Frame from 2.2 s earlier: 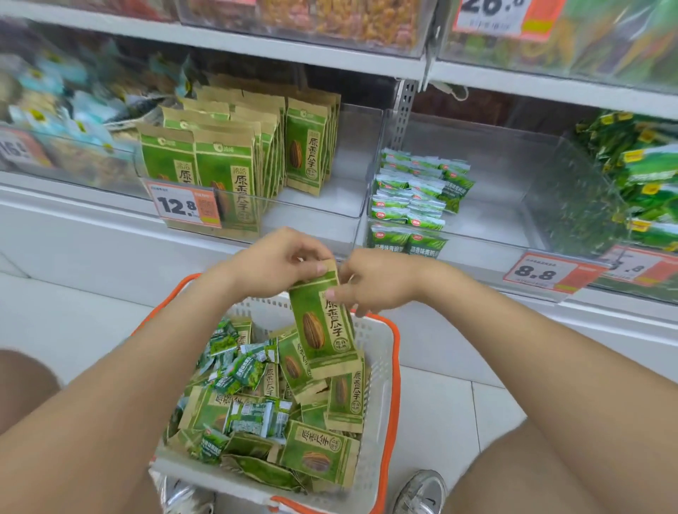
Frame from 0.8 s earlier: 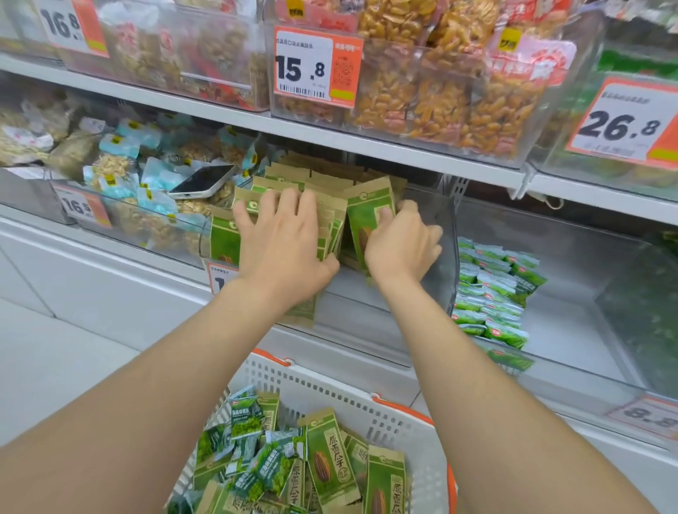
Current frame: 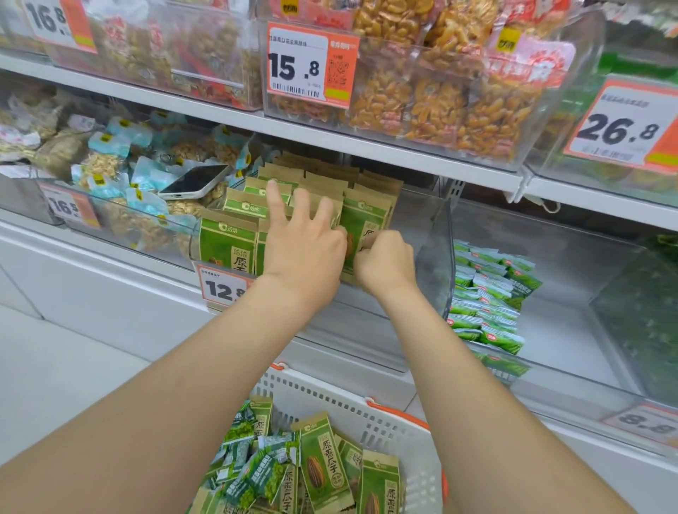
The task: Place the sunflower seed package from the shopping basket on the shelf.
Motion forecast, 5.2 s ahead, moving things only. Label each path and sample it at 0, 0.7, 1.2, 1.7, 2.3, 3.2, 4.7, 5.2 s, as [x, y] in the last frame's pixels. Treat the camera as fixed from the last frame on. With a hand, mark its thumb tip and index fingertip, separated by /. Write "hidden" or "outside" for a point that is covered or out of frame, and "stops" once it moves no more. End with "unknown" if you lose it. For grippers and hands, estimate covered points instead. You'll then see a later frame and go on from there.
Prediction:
green and tan sunflower seed package: [362, 228] [369, 244] stops
green and tan sunflower seed package: [321, 464] [321, 464] [321, 464] [327, 469] [382, 449] [371, 285] [355, 249] [356, 260]
left hand: [325, 252]/[329, 240] [335, 380]/[345, 383] [312, 464]/[310, 455] [315, 433]/[315, 436] [387, 397]/[375, 393] [321, 237]/[330, 248] [329, 269]/[299, 215] [315, 399]/[310, 398]
right hand: [368, 256]/[364, 250] [378, 457]/[383, 468] [405, 485]/[390, 474] [398, 471]/[390, 472] [382, 410]/[406, 405] [403, 250]/[398, 260] [352, 261]/[369, 262] [341, 431]/[348, 436]

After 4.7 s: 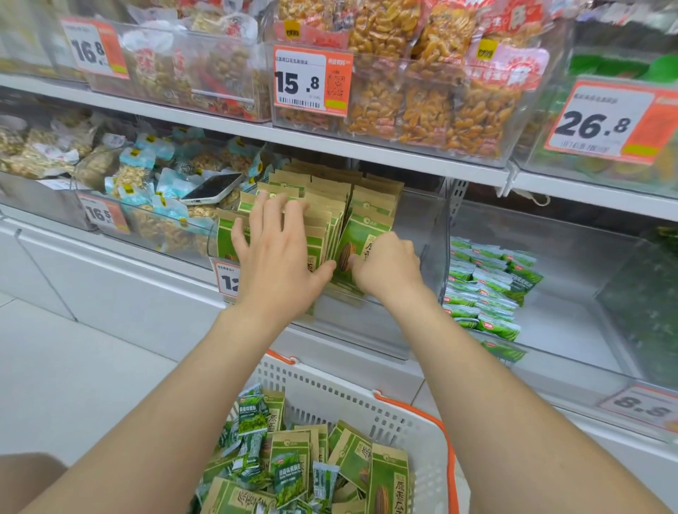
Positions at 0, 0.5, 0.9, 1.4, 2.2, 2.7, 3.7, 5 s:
small green snack packet: [287, 475] [287, 475] [295, 472] [305, 469] [464, 352] [559, 276] [517, 285] [533, 297]
left hand: [332, 262]/[304, 213] [321, 384]/[317, 383] [280, 481]/[299, 448] [302, 461]/[301, 445] [435, 337]/[441, 322] [483, 301]/[498, 279] [467, 281]/[457, 236] outside
right hand: [355, 256]/[371, 257] [343, 407]/[348, 410] [370, 472]/[379, 480] [383, 472]/[391, 472] [461, 358]/[458, 329] [562, 267]/[570, 268] [504, 287]/[541, 283] [464, 505]/outside

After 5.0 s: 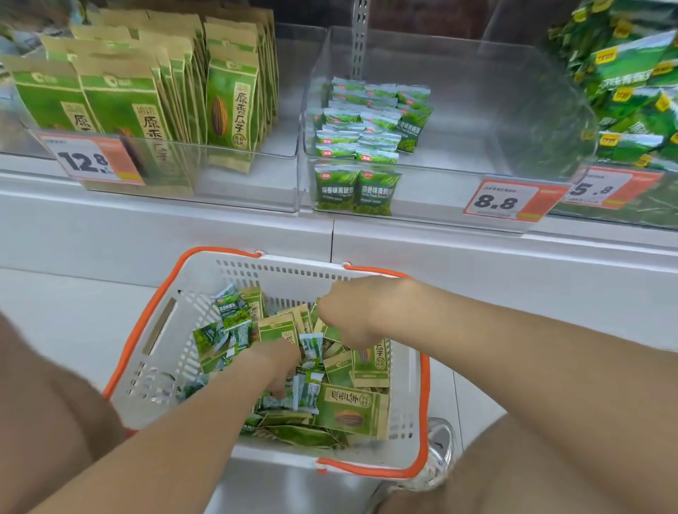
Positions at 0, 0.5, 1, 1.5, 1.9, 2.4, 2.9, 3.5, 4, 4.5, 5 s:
small green snack packet: [280, 395] [328, 321] [347, 238] [379, 126] [421, 124] [410, 131] [411, 129] stops
small green snack packet: [310, 351] [310, 351] [310, 351] [310, 351] [310, 351] [310, 351] [310, 351] [310, 351] [308, 360] [343, 281] [368, 208]
left hand: [282, 393]/[285, 373] [323, 314]/[319, 311] [337, 213]/[350, 222] [350, 148]/[345, 151] [362, 142]/[356, 140] [352, 144]/[345, 156] [347, 139]/[342, 143] [293, 338]/[316, 332] [284, 354]/[308, 340] [349, 266]/[342, 279] [355, 226]/[344, 193]
right hand: [352, 318]/[352, 325] [355, 296]/[343, 303] [343, 239]/[337, 215] [375, 121]/[376, 107] [433, 116]/[443, 107] [411, 128]/[457, 74] [402, 110]/[388, 111] [351, 307]/[351, 310] [344, 292]/[345, 301] [352, 285]/[344, 260] [357, 216]/[365, 203]

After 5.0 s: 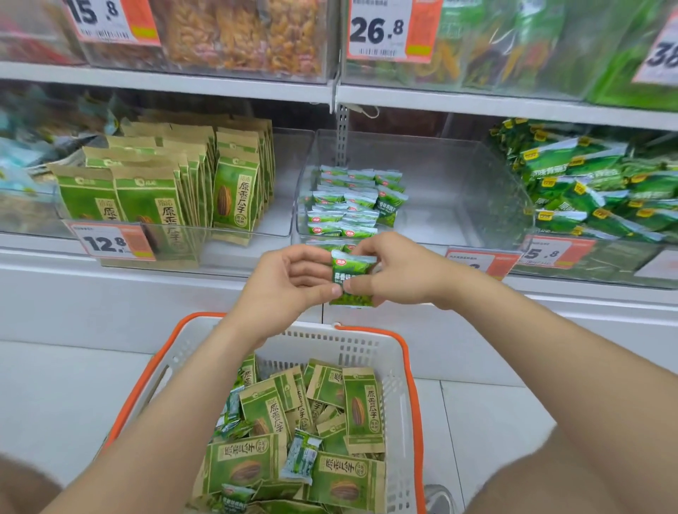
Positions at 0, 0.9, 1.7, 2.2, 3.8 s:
small green snack packet: [352, 278] [390, 210] stops
small green snack packet: [301, 457] [301, 457] [301, 457] [301, 457] [359, 255]
left hand: [341, 294]/[331, 265] [328, 225]/[319, 202] [327, 218]/[320, 203] [334, 403]/[324, 407] [343, 255]/[342, 250]
right hand: [342, 285]/[349, 273] [397, 221]/[410, 209] [379, 187]/[381, 190] [347, 395]/[357, 399] [348, 248]/[357, 229]

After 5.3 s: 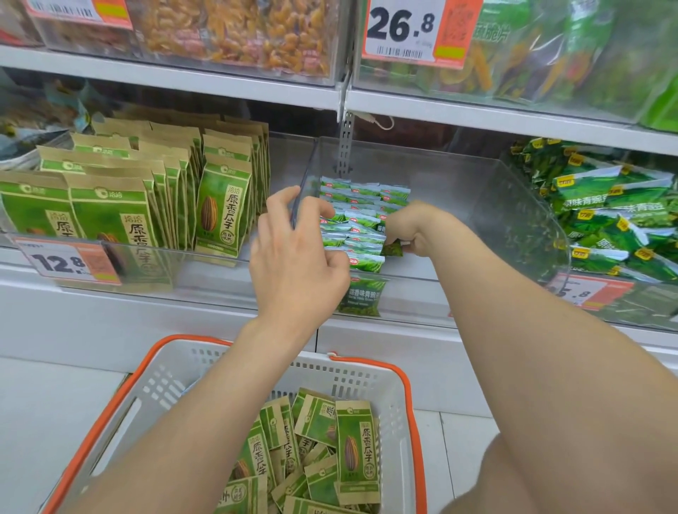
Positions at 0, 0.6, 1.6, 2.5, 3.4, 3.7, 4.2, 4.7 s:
small green snack packet: hidden hidden hidden [257, 385] [344, 297] [416, 215] [393, 250] [396, 242]
left hand: [324, 259]/[327, 221] [332, 247]/[322, 217] [205, 433]/[209, 402] [270, 403]/[271, 379] [333, 305]/[318, 265] [329, 257]/[330, 242] [328, 259]/[325, 264] [332, 255]/[312, 240]
right hand: [386, 242]/[392, 225] [401, 257]/[419, 240] [257, 412]/[251, 399] [291, 368]/[311, 374] [333, 295]/[330, 291] [403, 205]/[417, 217] [386, 250]/[408, 237] [416, 231]/[421, 217]

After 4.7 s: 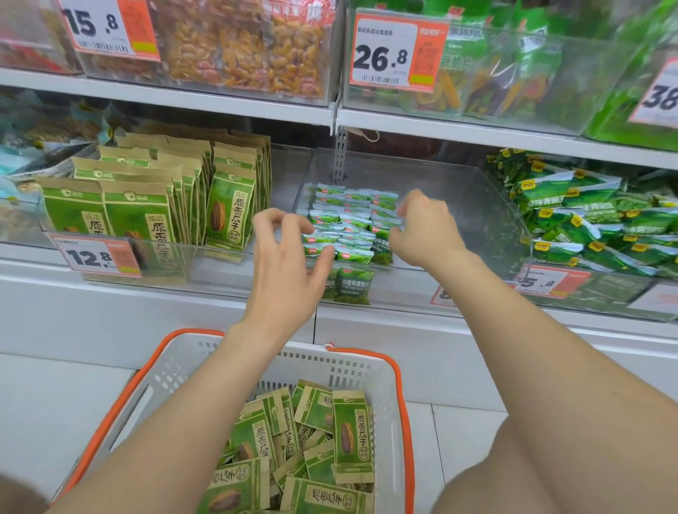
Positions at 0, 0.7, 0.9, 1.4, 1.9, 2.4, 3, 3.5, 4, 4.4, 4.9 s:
small green snack packet: hidden hidden hidden [237, 427] [295, 325] [328, 282] [396, 217] [382, 247] [382, 248] stops
left hand: [327, 248]/[309, 235] [239, 393]/[247, 395] [245, 463]/[231, 453] [224, 414]/[231, 423] [275, 319]/[285, 316] [314, 289]/[310, 274] [340, 247]/[341, 239] [343, 251]/[336, 256] [344, 257]/[338, 249] [260, 317]/[252, 332] [215, 442]/[227, 418]
right hand: [400, 229]/[405, 217] [282, 393]/[283, 383] [263, 390]/[265, 384] [270, 378]/[262, 378] [293, 349]/[286, 317] [315, 276]/[324, 269] [392, 213]/[404, 221] [374, 260]/[404, 222] [390, 236]/[390, 209] [290, 356]/[289, 349] [247, 381]/[238, 385]

